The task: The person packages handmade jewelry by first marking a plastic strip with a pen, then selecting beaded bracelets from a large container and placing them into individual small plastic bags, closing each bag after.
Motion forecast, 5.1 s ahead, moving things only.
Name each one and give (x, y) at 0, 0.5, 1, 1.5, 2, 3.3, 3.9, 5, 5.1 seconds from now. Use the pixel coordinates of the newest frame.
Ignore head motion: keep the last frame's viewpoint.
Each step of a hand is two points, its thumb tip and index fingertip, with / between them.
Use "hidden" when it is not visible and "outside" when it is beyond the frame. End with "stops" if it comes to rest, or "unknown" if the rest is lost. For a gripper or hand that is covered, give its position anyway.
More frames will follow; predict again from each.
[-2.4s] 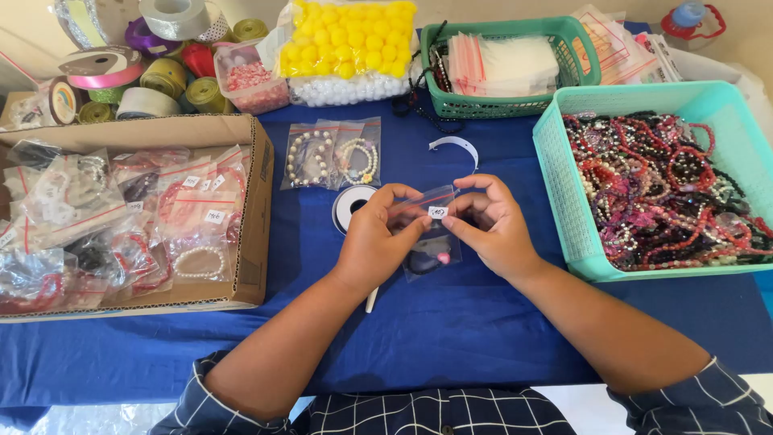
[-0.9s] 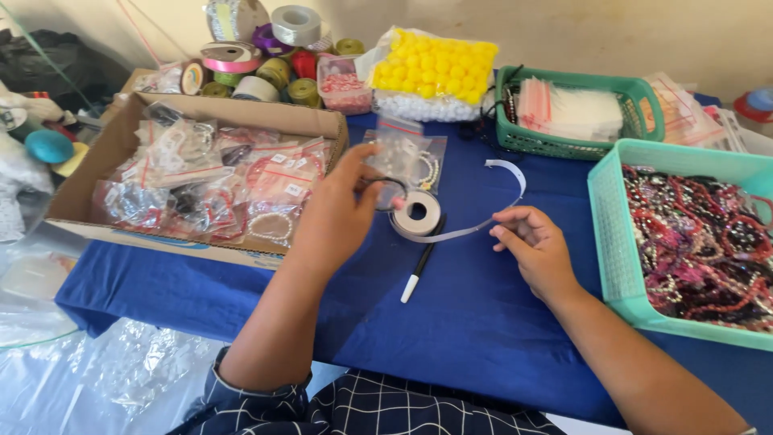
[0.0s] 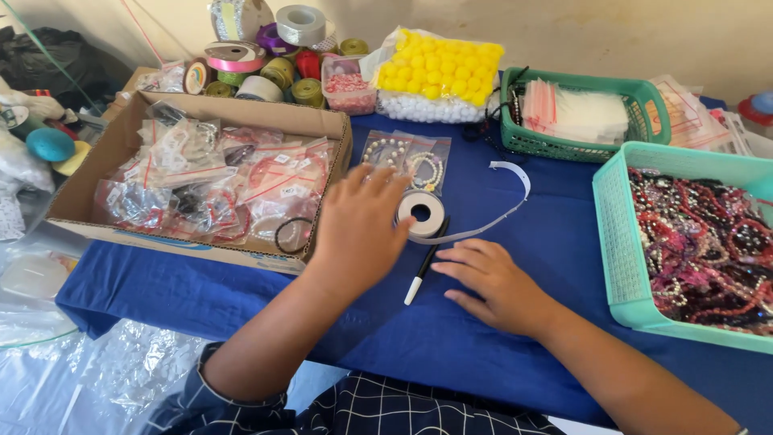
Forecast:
black marker pen with white cap: (425, 262) (425, 262) (480, 253) (498, 241) (529, 235) (531, 241) (534, 241) (533, 243) (545, 247)
left hand: (409, 221)/(406, 175) (434, 229)/(445, 217) (450, 234)/(449, 230) (460, 235)/(469, 231) (462, 237)/(472, 227) (465, 250)/(458, 246) (464, 250)/(459, 247) (466, 249)/(461, 245) (467, 246)/(467, 238)
right hand: (451, 298)/(437, 267) (447, 289)/(430, 257) (480, 264)/(473, 245) (488, 243)/(493, 241) (506, 220)/(513, 213) (492, 248)/(491, 247) (494, 246)/(495, 246) (496, 245)/(497, 245) (500, 240)/(499, 238)

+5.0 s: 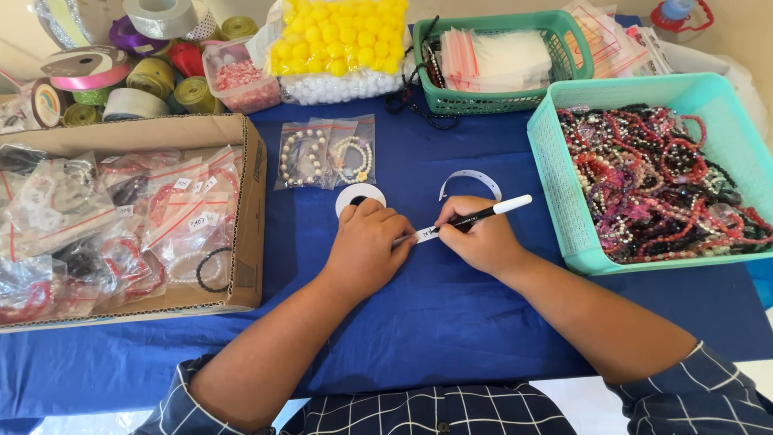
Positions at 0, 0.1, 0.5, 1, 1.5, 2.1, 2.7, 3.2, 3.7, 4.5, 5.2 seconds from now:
black marker pen with white cap: (481, 215) (493, 217) (423, 288) (435, 288) stops
small bag with spaced pearl bracelet: (302, 156) (302, 156) (302, 156) (302, 156) (302, 156) (302, 156) hidden hidden (331, 164) (410, 251) (404, 244)
small white handwritten sticker: (429, 232) (427, 231) (416, 213) (424, 222) (425, 233) (456, 233) (446, 236) (447, 237) (448, 235) (458, 211) (427, 224)
left hand: (413, 242)/(407, 239) (413, 239)/(411, 230) (403, 222)/(403, 215) (411, 229)/(413, 225) (417, 237)/(423, 230) (409, 231)/(417, 217) (335, 142)/(320, 124) (315, 142)/(293, 123) (333, 148)/(289, 104) (419, 222)/(401, 203) (412, 219)/(395, 176)
right hand: (443, 228)/(444, 228) (445, 224)/(444, 222) (439, 267)/(428, 255) (432, 235)/(438, 220) (427, 242)/(436, 228) (452, 239)/(468, 239) (453, 245)/(454, 238) (455, 243)/(451, 233) (450, 241)/(451, 233) (467, 206)/(460, 198) (435, 228)/(438, 222)

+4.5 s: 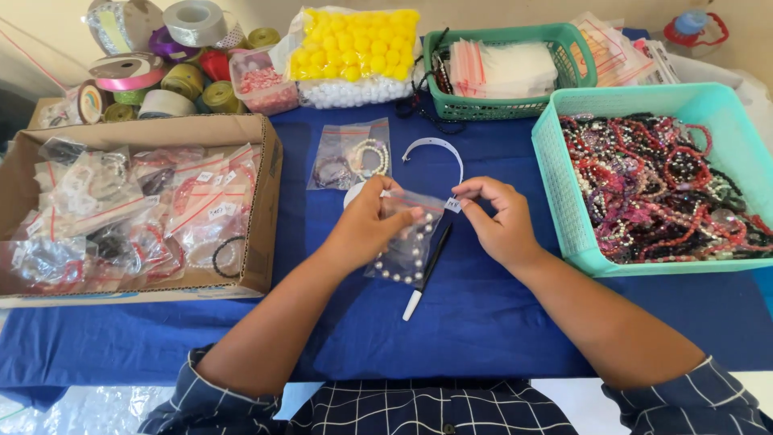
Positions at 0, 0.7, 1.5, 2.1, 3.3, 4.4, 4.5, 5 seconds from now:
black marker pen with white cap: (428, 272) (428, 272) (428, 272) (428, 272) (428, 272) (428, 272) (428, 272) (410, 270)
small bag with spaced pearl bracelet: (406, 239) (400, 232) (404, 235) (403, 235) (423, 214) hidden hidden (174, 230)
small white handwritten sticker: (454, 204) (422, 213) (421, 214) (424, 214) (446, 195) hidden hidden (180, 200)
left hand: (417, 213)/(401, 196) (410, 210)/(396, 170) (416, 218)/(384, 160) (412, 216)/(382, 160) (415, 219)/(417, 193) (203, 177)/(142, 147) (227, 175)/(178, 136) (387, 247)/(388, 214)
right hand: (463, 200)/(457, 192) (430, 218)/(432, 211) (428, 215)/(436, 183) (426, 222)/(433, 181) (460, 200)/(467, 173) (451, 216)/(439, 203) (452, 241)/(432, 233) (432, 268)/(422, 256)

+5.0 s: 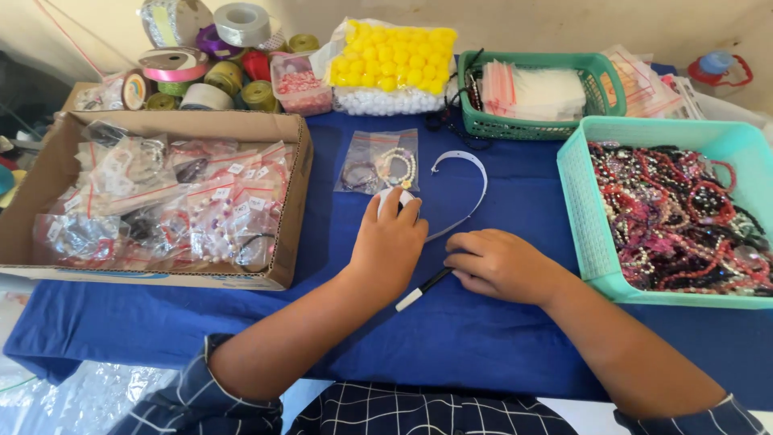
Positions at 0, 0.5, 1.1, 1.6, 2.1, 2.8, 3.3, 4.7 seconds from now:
black marker pen with white cap: (437, 278) (486, 253) (494, 247) (507, 224) (501, 224) (506, 223) (507, 223) (456, 284)
left hand: (415, 254)/(419, 221) (443, 243)/(441, 242) (438, 244)/(443, 233) (439, 246)/(441, 236) (439, 245)/(441, 237) (439, 245)/(442, 236) (438, 245)/(441, 235) (441, 243)/(455, 232)
right hand: (459, 278)/(451, 266) (457, 243)/(461, 235) (469, 223)/(465, 209) (470, 233)/(468, 228) (465, 232)/(466, 229) (469, 229)/(471, 227) (470, 231)/(472, 231) (469, 246)/(480, 245)

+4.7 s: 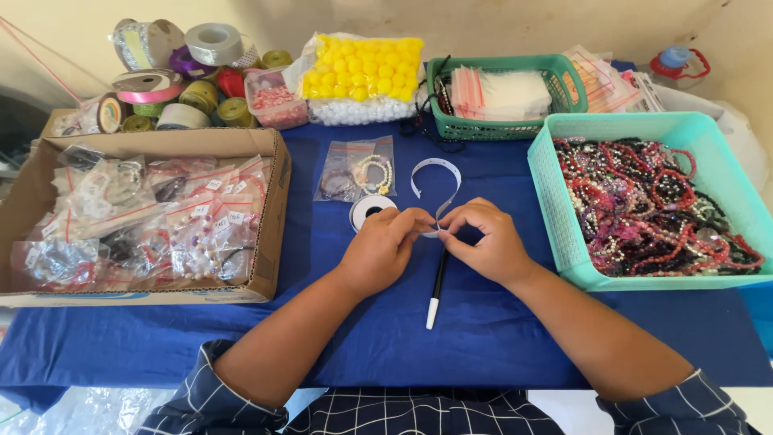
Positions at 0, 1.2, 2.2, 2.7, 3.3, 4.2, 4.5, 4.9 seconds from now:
small bag with purple bracelet: (337, 174) (346, 167) (408, 232) (410, 234) (416, 233) (427, 214) (428, 221) (402, 198)
small white handwritten sticker: (436, 232) (448, 223) (449, 203) (428, 216) (427, 217) (448, 201) (448, 211) (422, 191)
left hand: (415, 235)/(427, 224) (364, 167)/(321, 143) (416, 215)/(423, 218) (417, 216)/(427, 212) (423, 220)/(435, 210) (419, 229)/(421, 219) (419, 232)/(424, 227) (391, 216)/(394, 196)
right hand: (443, 237)/(453, 235) (450, 228)/(448, 216) (453, 207)/(456, 201) (433, 217)/(432, 209) (434, 220)/(445, 187) (457, 203)/(465, 178) stops

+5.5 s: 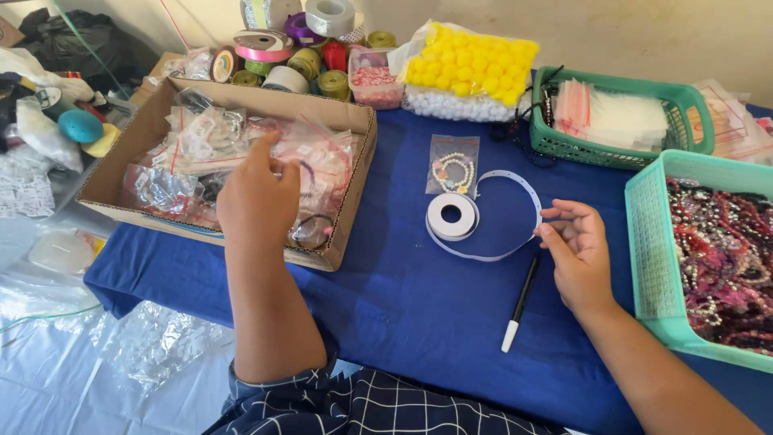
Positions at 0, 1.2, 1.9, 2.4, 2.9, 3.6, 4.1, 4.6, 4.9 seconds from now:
black marker pen with white cap: (522, 301) (501, 289) (553, 266) (599, 251) (576, 242) (569, 239) (573, 239) (576, 240) (562, 256)
left hand: (292, 162)/(274, 133) (489, 253)/(488, 251) (497, 249)/(495, 242) (497, 251)/(496, 251) (496, 251)/(489, 249) (496, 251)/(489, 249) (497, 253)/(490, 249) (496, 252)/(489, 250) (494, 245)/(497, 237)
right hand: (544, 229)/(555, 204) (519, 292)/(509, 277) (518, 252)/(529, 247) (561, 232)/(543, 229) (520, 249)/(525, 243) (519, 248)/(524, 248) (522, 247)/(527, 247) (523, 247)/(530, 248) (541, 240)/(544, 234)

